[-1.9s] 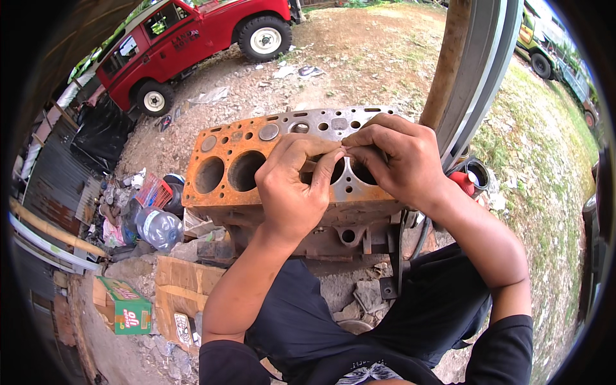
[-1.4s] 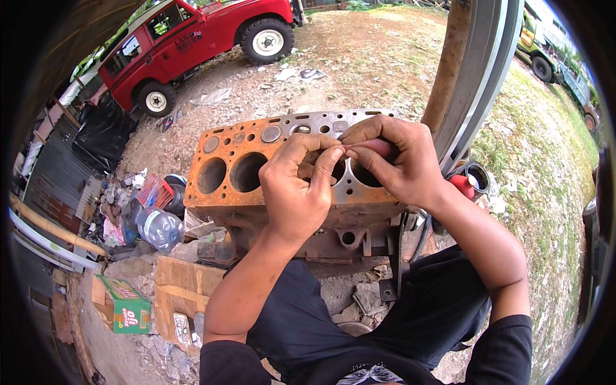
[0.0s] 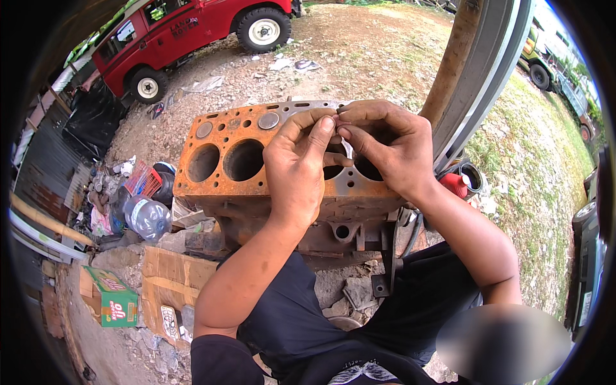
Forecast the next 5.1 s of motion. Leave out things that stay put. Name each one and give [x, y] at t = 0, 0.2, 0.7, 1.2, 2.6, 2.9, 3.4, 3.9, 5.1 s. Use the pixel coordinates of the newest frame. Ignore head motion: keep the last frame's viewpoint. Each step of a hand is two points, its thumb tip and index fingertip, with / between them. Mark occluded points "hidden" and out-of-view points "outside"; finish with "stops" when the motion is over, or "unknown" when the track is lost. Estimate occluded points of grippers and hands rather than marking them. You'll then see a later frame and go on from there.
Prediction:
left hand: [327, 119]/[334, 112] [335, 118]/[336, 110] [333, 121]/[335, 115] [291, 117]/[306, 111] [294, 130]/[318, 114] [292, 133]/[317, 113] [297, 126]/[319, 107] [296, 131]/[317, 114] [289, 122]/[310, 110]
right hand: [345, 132]/[342, 114] [349, 123]/[345, 112] [351, 121]/[349, 112] [357, 115]/[347, 112] [355, 118]/[350, 114] [356, 115]/[350, 111] [350, 109]/[346, 104] stops

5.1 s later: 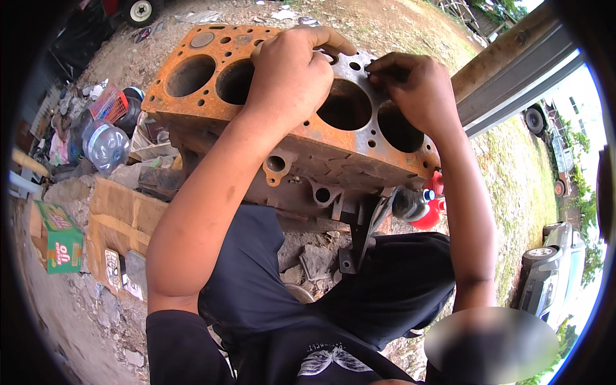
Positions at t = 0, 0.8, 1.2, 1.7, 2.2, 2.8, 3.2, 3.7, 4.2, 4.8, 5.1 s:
small reddish-brown piece of sandpaper: hidden hidden hidden hidden [364, 66] [398, 76] [426, 87] [458, 103] [483, 82] [453, 73] [428, 72]
left hand: [316, 55]/[342, 52] [320, 64]/[354, 50] [310, 52]/[346, 38] [306, 56]/[342, 45] [312, 68]/[351, 61] [316, 58]/[346, 55] [310, 58]/[341, 55] [311, 53]/[334, 55] [310, 65]/[324, 63] [334, 67]/[347, 62] [333, 65]/[343, 60]
right hand: [378, 70]/[373, 60] [388, 79]/[375, 69] [382, 66]/[373, 62] [386, 75]/[378, 70] [381, 68]/[373, 59] [379, 70]/[374, 63] [379, 76]/[373, 66] [454, 68]/[446, 60] [488, 69]/[475, 54] [452, 79]/[446, 66] [422, 69]/[420, 56]

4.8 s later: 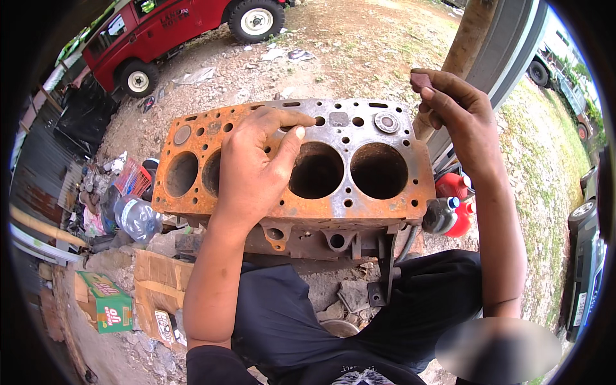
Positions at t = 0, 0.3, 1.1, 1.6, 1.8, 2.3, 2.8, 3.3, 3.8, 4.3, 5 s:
small reddish-brown piece of sandpaper: [422, 83] [396, 93] hidden hidden hidden hidden hidden hidden [416, 140] hidden hidden
left hand: [294, 134]/[306, 123] [294, 131]/[303, 120] [288, 130]/[297, 123] [287, 133]/[294, 123] [287, 132]/[293, 122] [282, 126]/[292, 117] [257, 121]/[273, 107] [263, 131]/[278, 119] [330, 153]/[344, 144] [342, 161]/[362, 152] [314, 111]/[322, 103]
right hand: [422, 92]/[413, 76] [388, 93]/[382, 78] [309, 203]/[338, 124] [317, 132]/[347, 85] [327, 156]/[359, 102] [318, 147]/[351, 93] [311, 145]/[338, 90] [360, 139]/[345, 124] [433, 140]/[420, 127] [384, 158]/[415, 114] [361, 119]/[389, 87]

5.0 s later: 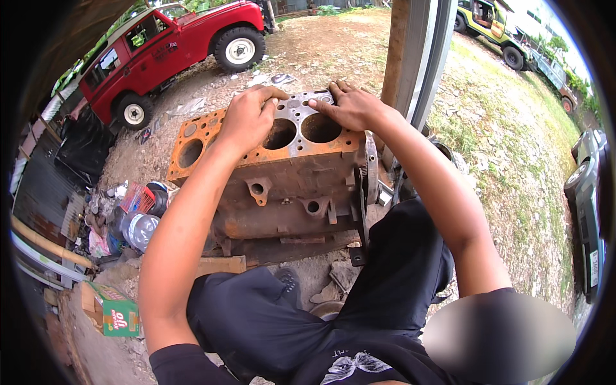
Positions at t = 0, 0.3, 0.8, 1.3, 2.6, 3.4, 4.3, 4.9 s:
small reddish-brown piece of sandpaper: hidden hidden [338, 92] hidden [341, 104] [317, 101] [345, 82] [351, 75]
left hand: [275, 101]/[281, 97] [277, 99]/[270, 96] [292, 97]/[287, 104] [279, 108]/[279, 100] [298, 111]/[292, 101] [287, 101]/[286, 99] [298, 97]/[297, 95] [300, 95]/[302, 81]
right hand: [309, 103]/[334, 82] [311, 108]/[338, 85] [317, 99]/[341, 80] [320, 112]/[339, 85] [341, 119]/[342, 93] [325, 120]/[331, 101] [363, 87]/[362, 88] [370, 83]/[359, 84]

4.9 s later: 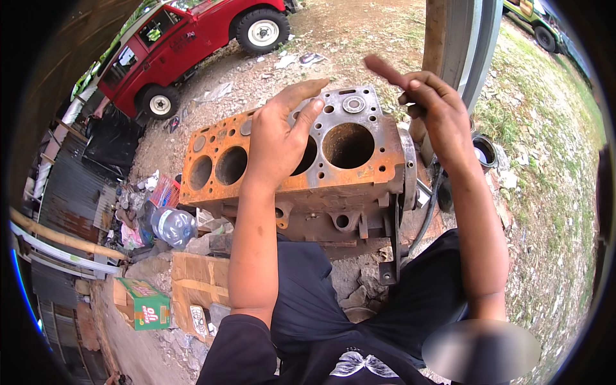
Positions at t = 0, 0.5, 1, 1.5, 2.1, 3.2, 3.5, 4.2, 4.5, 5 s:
small reddish-brown piece of sandpaper: [385, 70] [340, 135] [381, 133] [398, 132] [400, 145] hidden hidden hidden hidden hidden
left hand: [320, 103]/[322, 82] [343, 141]/[345, 135] [370, 141]/[374, 128] [336, 127]/[336, 111] [361, 133]/[346, 97] [373, 148]/[365, 152] [372, 149]/[363, 153] stops
right hand: [411, 82]/[397, 82] [345, 138]/[359, 145] [383, 143]/[394, 144] [410, 137]/[400, 124] [427, 168]/[402, 133] [423, 174]/[409, 137] [420, 182]/[409, 148] [420, 158]/[415, 138] [421, 146]/[417, 133] [418, 168]/[406, 142]

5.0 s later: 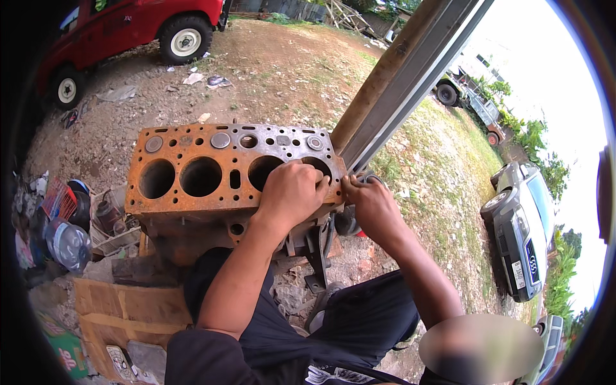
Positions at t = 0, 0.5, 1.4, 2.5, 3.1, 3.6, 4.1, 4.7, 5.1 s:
small reddish-brown piece of sandpaper: hidden hidden [345, 173] [378, 130] [355, 145] [345, 180] [331, 166] [340, 178] [350, 147]
left hand: [326, 181]/[313, 186] [328, 181]/[317, 186] [330, 185]/[316, 191] [310, 185]/[293, 196] [310, 176]/[304, 178] [314, 174]/[313, 172] [306, 171]/[305, 166] [302, 172]/[303, 167] [322, 182]/[326, 171]
right hand: [355, 197]/[346, 177] [356, 199]/[347, 180] [354, 192]/[346, 170] [380, 138]/[375, 128] [362, 151]/[356, 141] [350, 196]/[342, 182] [340, 180]/[335, 165] [346, 192]/[336, 179] [356, 154]/[351, 146]

